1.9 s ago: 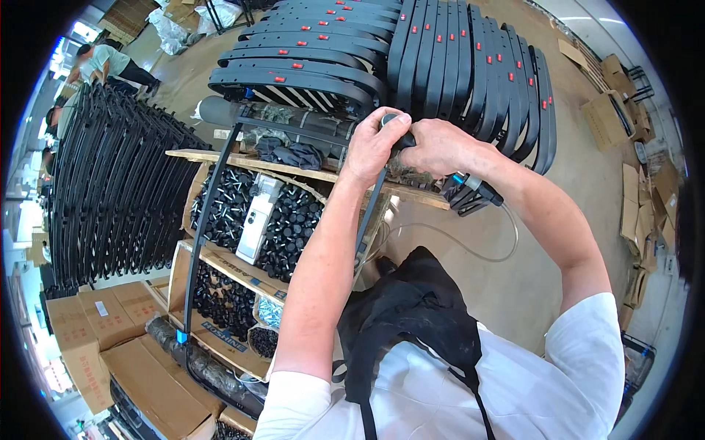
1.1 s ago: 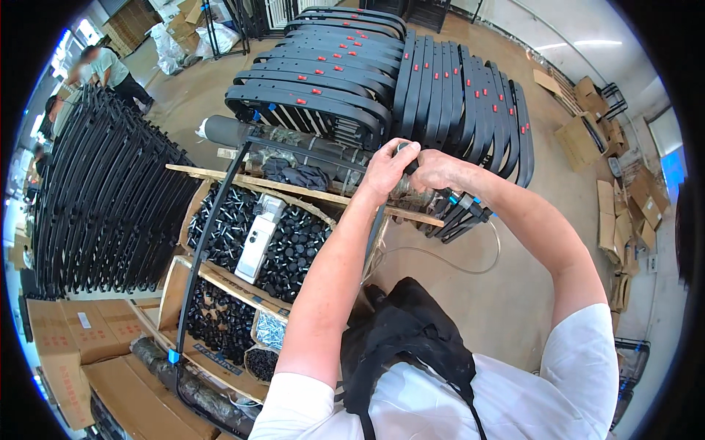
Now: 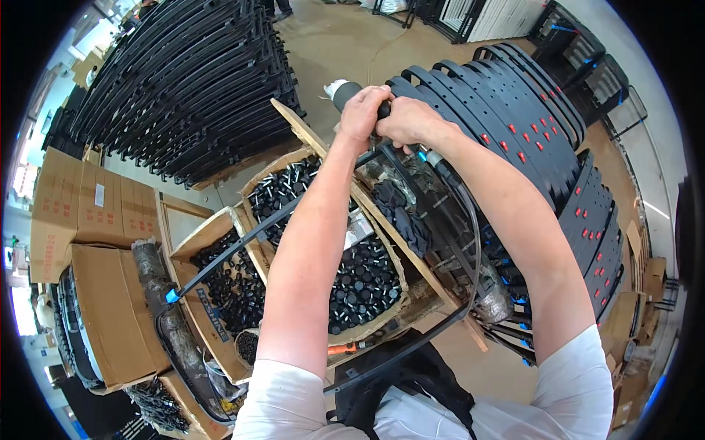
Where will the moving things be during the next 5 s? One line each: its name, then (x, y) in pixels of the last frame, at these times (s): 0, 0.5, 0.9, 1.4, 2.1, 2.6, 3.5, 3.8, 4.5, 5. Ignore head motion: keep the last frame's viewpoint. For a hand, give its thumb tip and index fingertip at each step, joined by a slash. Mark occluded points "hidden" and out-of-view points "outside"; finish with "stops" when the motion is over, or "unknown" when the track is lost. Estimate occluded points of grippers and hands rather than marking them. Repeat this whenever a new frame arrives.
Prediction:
pneumatic drill with air hose: (383, 111) (386, 116) (389, 116) (318, 153) (218, 220) (225, 224) (219, 224) (227, 251) (344, 410) (346, 408)
left hand: (384, 88)/(392, 97) (388, 94)/(394, 103) (388, 93)/(397, 101) (313, 129)/(321, 134) (204, 200)/(216, 205) (211, 206)/(223, 205) (204, 205)/(214, 207) (216, 232)/(228, 234) (340, 406)/(347, 399) (342, 404)/(347, 397)
right hand: (387, 131)/(394, 135) (387, 136)/(400, 145) (392, 139)/(397, 143) (321, 180)/(339, 181) (228, 236)/(245, 238) (233, 242)/(253, 243) (234, 242)/(244, 239) (235, 274)/(253, 274) (351, 421)/(367, 410) (351, 419)/(364, 406)

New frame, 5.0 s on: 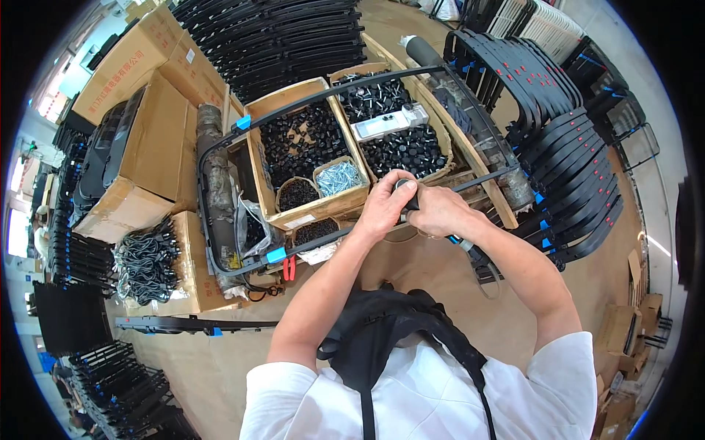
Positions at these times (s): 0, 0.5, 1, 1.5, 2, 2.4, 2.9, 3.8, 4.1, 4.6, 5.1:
pneumatic drill with air hose: (411, 202) (416, 201) (378, 170) (268, 178) (265, 177) (265, 175) (264, 173) (262, 176) (263, 177) (273, 173) (276, 172)
left hand: (413, 184)/(416, 185) (419, 182)/(422, 182) (370, 150)/(364, 152) (259, 161)/(261, 177) (255, 162)/(259, 177) (257, 160)/(258, 174) (257, 158)/(255, 171) (259, 158)/(252, 174) (259, 160)/(252, 174) (269, 158)/(261, 173) (271, 156)/(263, 170)
right hand: (415, 217)/(425, 215) (419, 219)/(424, 216) (372, 191)/(377, 172) (276, 189)/(267, 163) (274, 187)/(270, 165) (272, 186)/(270, 163) (268, 184)/(266, 155) (269, 186)/(264, 168) (269, 189)/(265, 171) (283, 184)/(279, 163) (288, 182)/(281, 160)

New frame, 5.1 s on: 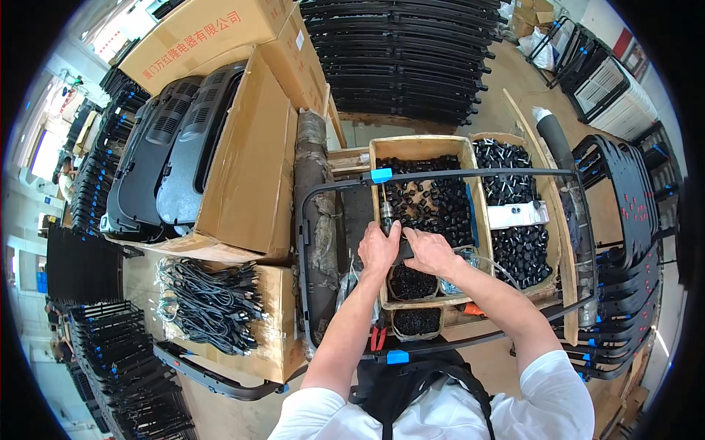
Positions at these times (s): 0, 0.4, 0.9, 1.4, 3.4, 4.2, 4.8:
pneumatic drill with air hose: (399, 244) (398, 242) (398, 237) (396, 234) (392, 387) (390, 382) (387, 384)
left hand: (398, 223)/(379, 232) (396, 222)/(378, 230) (396, 218)/(376, 224) (397, 213)/(376, 220) (387, 373)/(385, 376) (386, 366)/(381, 367) (384, 367)/(380, 369)
right hand: (410, 261)/(408, 232) (408, 259)/(407, 231) (406, 254)/(406, 224) (405, 253)/(404, 229) (400, 401)/(400, 379) (397, 396)/(400, 372) (394, 400)/(395, 387)

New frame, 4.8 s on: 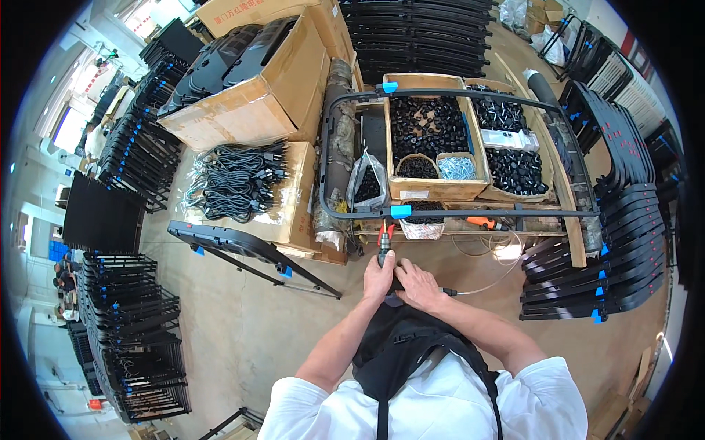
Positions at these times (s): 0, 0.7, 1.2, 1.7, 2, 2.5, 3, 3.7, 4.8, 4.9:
pneumatic drill with air hose: (392, 275) (404, 281) (408, 276) (409, 272) (406, 271) (407, 280) (424, 296) (518, 229) (547, 208) (547, 208)
left hand: (390, 253)/(386, 263) (403, 256)/(400, 267) (405, 253)/(401, 263) (407, 248)/(401, 258) (407, 248)/(400, 257) (405, 257)/(401, 266) (425, 279)/(419, 282) (508, 185)/(502, 177) (547, 107)/(548, 102) (548, 109)/(551, 105)
right hand: (399, 294)/(400, 275) (411, 300)/(414, 269) (414, 295)/(419, 264) (415, 291)/(421, 255) (415, 288)/(414, 266) (414, 297)/(412, 271) (436, 310)/(438, 284) (527, 239)/(532, 226) (570, 197)/(566, 191) (577, 204)/(574, 197)

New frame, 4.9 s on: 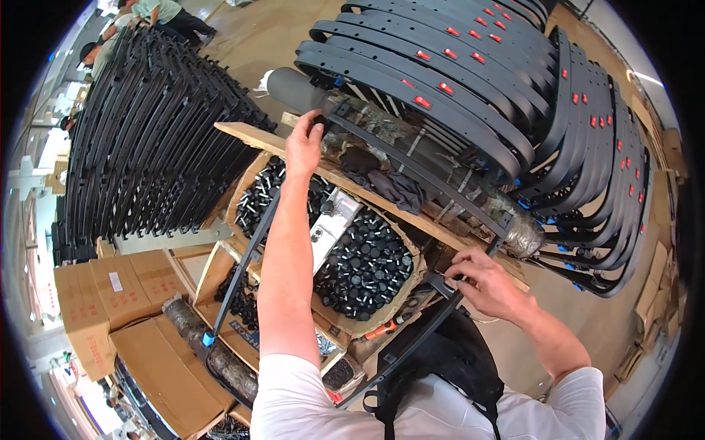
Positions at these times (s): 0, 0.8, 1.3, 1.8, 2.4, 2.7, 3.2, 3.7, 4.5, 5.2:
black threaded leveling foot: (454, 277) (504, 248) (502, 240) (507, 244) (506, 240) hidden hidden hidden hidden hidden
left hand: (316, 126)/(315, 112) (321, 116)/(325, 106) (320, 116)/(320, 107) (324, 115)/(325, 106) (319, 116)/(318, 103) (331, 120)/(307, 100) (328, 123)/(306, 113) (319, 125)/(321, 112) (277, 244)/(252, 227) (303, 234)/(288, 231)
right hand: (459, 287)/(449, 276) (508, 257)/(505, 242) (498, 241)/(509, 228) (498, 262)/(518, 240) (521, 257)/(526, 253) (498, 247)/(512, 242) (497, 243)/(515, 246) (497, 238)/(517, 246) (338, 101)/(343, 98) (314, 117)/(334, 103)

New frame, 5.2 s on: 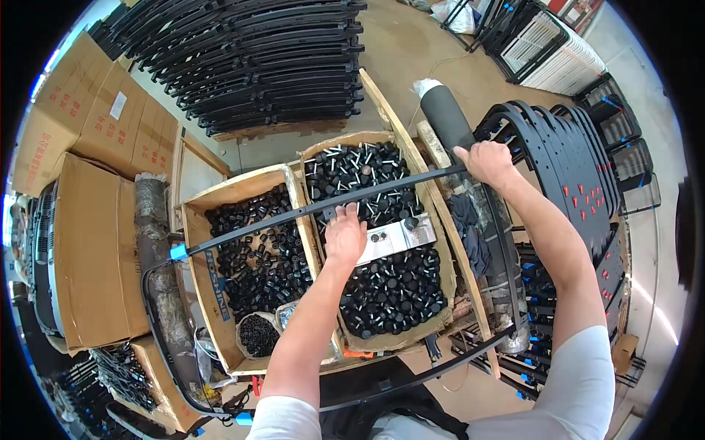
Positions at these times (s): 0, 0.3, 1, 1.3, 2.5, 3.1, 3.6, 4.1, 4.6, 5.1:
black threaded leveling foot: hidden hidden (372, 236) (373, 260) (353, 288) (322, 192) (310, 192) (307, 194) hidden hidden
black threaded leveling foot: hidden hidden (380, 243) (387, 269) (341, 285) (301, 333) (291, 369) (316, 384) (359, 397) hidden
left hand: (367, 224)/(356, 211) (361, 215)/(355, 212) (377, 241)/(376, 231) (375, 259)/(380, 251) (349, 284)/(355, 274) (302, 334)/(303, 322) (294, 372)/(296, 360) (321, 391)/(315, 375) (363, 405)/(359, 389) (375, 408)/(378, 393)
right hand: (465, 152)/(481, 157) (468, 153)/(484, 159) (468, 158)/(482, 159) (468, 153)/(480, 156) (366, 295)/(357, 271) (326, 201)/(317, 187) (319, 194)/(309, 187) (294, 192)/(313, 185) (290, 184)/(297, 171) (309, 188)/(309, 179)

